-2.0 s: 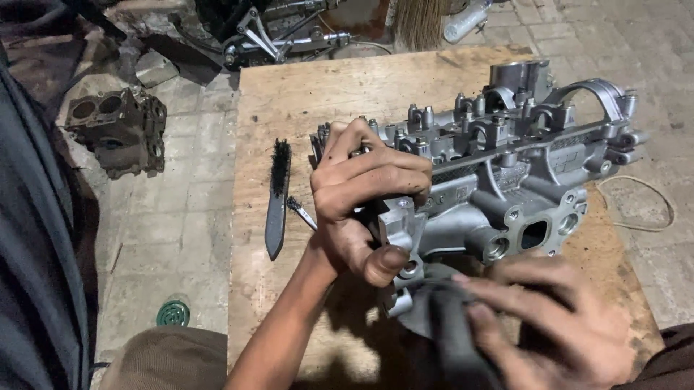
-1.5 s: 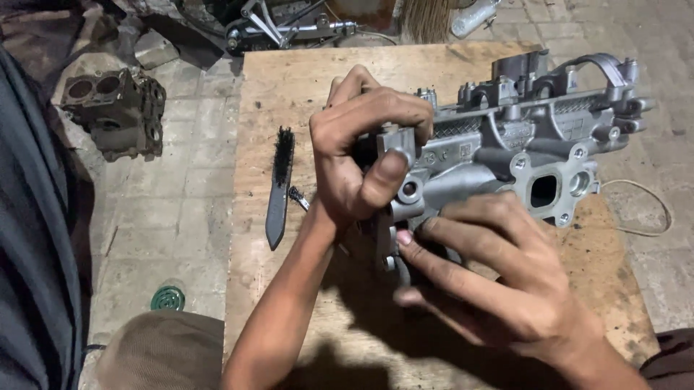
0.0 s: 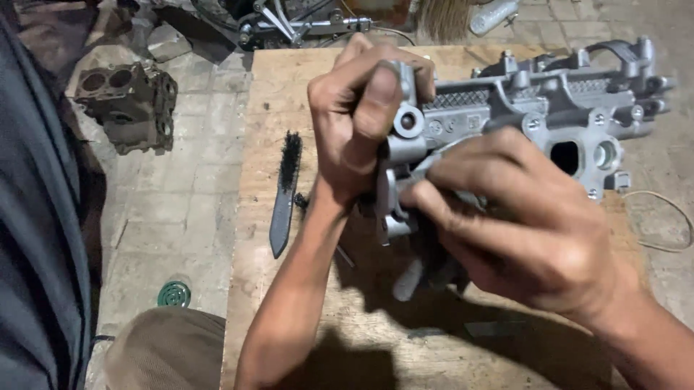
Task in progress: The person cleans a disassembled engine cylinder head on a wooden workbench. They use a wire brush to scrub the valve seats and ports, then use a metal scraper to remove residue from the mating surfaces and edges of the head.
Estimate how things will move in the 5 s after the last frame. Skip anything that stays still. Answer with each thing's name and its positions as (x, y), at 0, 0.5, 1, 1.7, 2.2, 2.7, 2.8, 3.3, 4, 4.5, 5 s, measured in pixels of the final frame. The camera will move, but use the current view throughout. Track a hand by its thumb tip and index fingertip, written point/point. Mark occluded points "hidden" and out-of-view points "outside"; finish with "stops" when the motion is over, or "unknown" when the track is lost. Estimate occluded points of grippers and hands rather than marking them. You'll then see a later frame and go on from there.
silver engine cylinder head: (512, 139) (511, 129) (517, 142) (534, 153) (525, 147) (505, 147) (504, 145) (506, 148) (520, 144) (493, 139) (496, 142)
grey rag: (434, 249) (448, 233) (448, 247) (363, 324) stops
flat metal scraper blade: (496, 329) (496, 329) (496, 329) (496, 329) (496, 329) (496, 329) (499, 323) (638, 300) (634, 245) (693, 271) (609, 255)
left hand: (394, 87)/(432, 97) (397, 81)/(432, 94) (405, 105)/(439, 93) (417, 130)/(446, 122) (396, 133)/(432, 109) (382, 116)/(423, 98) (385, 110)/(422, 97) (389, 86)/(425, 91) (394, 101)/(429, 92) (344, 86)/(402, 79) (347, 89)/(412, 82)
right hand: (420, 208)/(410, 208) (468, 214)/(448, 187) (460, 217)/(442, 200) (480, 317)/(480, 317) (550, 315)/(538, 295) (534, 347)/(504, 301) (535, 350)/(503, 304) (587, 316)/(593, 308) (600, 264)/(597, 249) (639, 277)/(677, 286) (576, 273)/(568, 240)

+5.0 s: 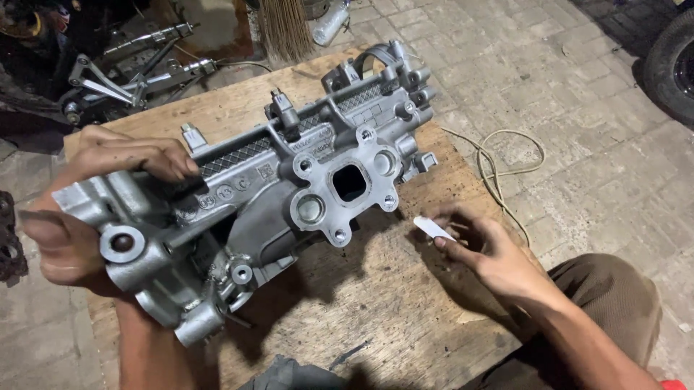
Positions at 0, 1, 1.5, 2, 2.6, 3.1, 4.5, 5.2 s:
flat metal scraper blade: (438, 232) (452, 201) (442, 205) (415, 220) (418, 187) (435, 209) (434, 197) (428, 210)
left hand: (12, 235)/(160, 162) (90, 215)/(171, 169) (35, 238)/(166, 162) (44, 244)/(170, 173) (48, 234)/(169, 169) (35, 228)/(163, 160) (38, 238)/(164, 161) (33, 228)/(168, 161)
right hand: (441, 245)/(426, 216) (450, 211)/(452, 207) (440, 217)/(436, 213) (417, 220)/(402, 231) (413, 210)/(415, 189) (438, 218)/(439, 209) (443, 207)/(434, 209) (433, 224)/(430, 227)

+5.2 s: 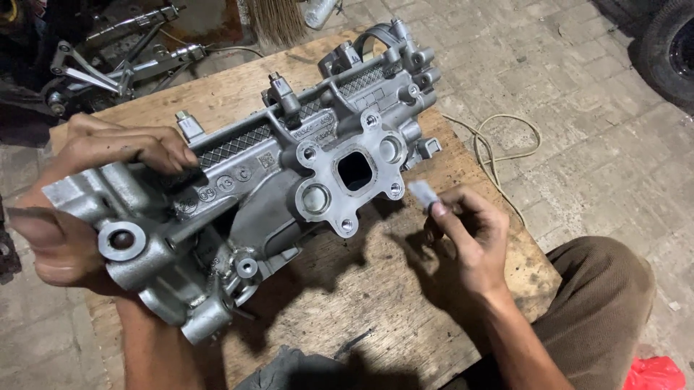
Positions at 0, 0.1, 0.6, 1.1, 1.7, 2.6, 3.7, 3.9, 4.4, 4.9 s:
silver engine cylinder head: (282, 178) (282, 178) (268, 180) (257, 171) (260, 173) (250, 211) (217, 226) (225, 226) (211, 220) (220, 204)
flat metal scraper blade: (428, 199) (416, 229) (384, 270) (384, 270) (382, 266) (322, 382) (392, 283) (415, 262) (330, 272) (303, 265)
left hand: (5, 226)/(155, 151) (7, 229)/(154, 152) (45, 218)/(164, 145) (179, 233)/(223, 192) (14, 220)/(147, 141) (23, 225)/(101, 211) outside/(127, 175) outside/(128, 176) outside/(128, 181) outside/(143, 163)
right hand: (433, 213)/(430, 216) (420, 240)/(420, 245) unknown

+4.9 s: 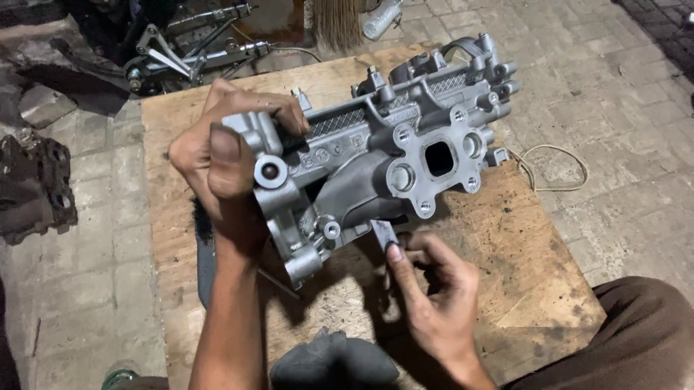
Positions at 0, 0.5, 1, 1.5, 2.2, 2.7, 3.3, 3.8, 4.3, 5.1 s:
flat metal scraper blade: (388, 241) (387, 243) (389, 243) (387, 243) (384, 243) (445, 233) (439, 233) (443, 237) (443, 232) (435, 231)
left hand: (235, 144)/(300, 121) (238, 147)/(292, 116) (237, 151)/(300, 122) (237, 150)/(301, 122) (238, 146)/(291, 114) (244, 145)/(296, 123) (229, 147)/(277, 109) (227, 146)/(278, 111) (225, 154)/(280, 111) (218, 186)/(293, 120)
right hand: (391, 256)/(392, 263) (390, 257)/(390, 264) (390, 256)/(389, 269) (387, 254)/(386, 264) (386, 256)/(384, 267) (443, 247)/(447, 238) (433, 232)/(439, 227) stops

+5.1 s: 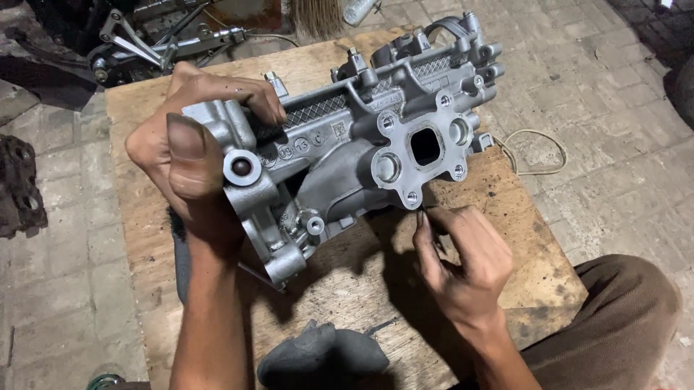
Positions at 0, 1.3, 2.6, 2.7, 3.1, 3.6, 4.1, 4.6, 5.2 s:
silver engine cylinder head: (360, 152) (357, 153) (355, 156) (357, 158) (354, 159) (345, 163) stops
flat metal scraper blade: (424, 218) (416, 223) (380, 250) (367, 251) (342, 258) (344, 251) (344, 251) (348, 251) (350, 250)
left hand: (186, 175)/(272, 105) (191, 136)/(269, 107) (188, 142)/(273, 112) (191, 145)/(275, 113) stops
right hand: (420, 221)/(425, 217) (417, 227)/(421, 217) (383, 262)/(384, 257) (369, 267)/(370, 261) (344, 278)/(346, 275) (347, 274)/(346, 272) (354, 268)/(352, 263) (354, 271)/(353, 269) (360, 272)/(358, 271)

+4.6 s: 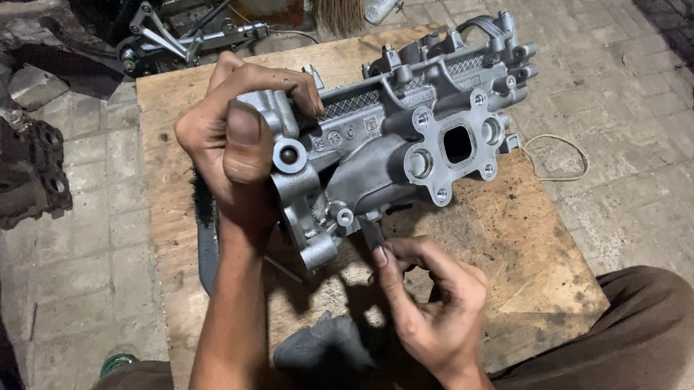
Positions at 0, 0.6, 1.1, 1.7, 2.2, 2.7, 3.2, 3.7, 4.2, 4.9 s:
silver engine cylinder head: (393, 147) (391, 146) (393, 146) (400, 143) (409, 138) (413, 139) (406, 143) stops
flat metal scraper blade: (374, 239) (376, 238) (376, 239) (442, 234) (517, 169) (515, 164) (518, 174) (511, 174) (506, 174) (506, 181)
left hand: (254, 118)/(314, 90) (254, 120)/(316, 96) (257, 117)/(315, 91) (262, 115)/(313, 89) (262, 105)/(316, 87) (268, 109)/(312, 80) (276, 105)/(313, 81) (239, 115)/(309, 79) (235, 106)/(298, 77) (222, 113)/(299, 78)
right hand: (379, 260)/(378, 258) (385, 261)/(384, 260) (382, 261)/(381, 260) (440, 247)/(441, 244) (520, 183)/(523, 179) (520, 175)/(522, 169) (513, 182)/(517, 179) (508, 185)/(513, 180) (505, 190)/(511, 184) (504, 195)/(511, 189)

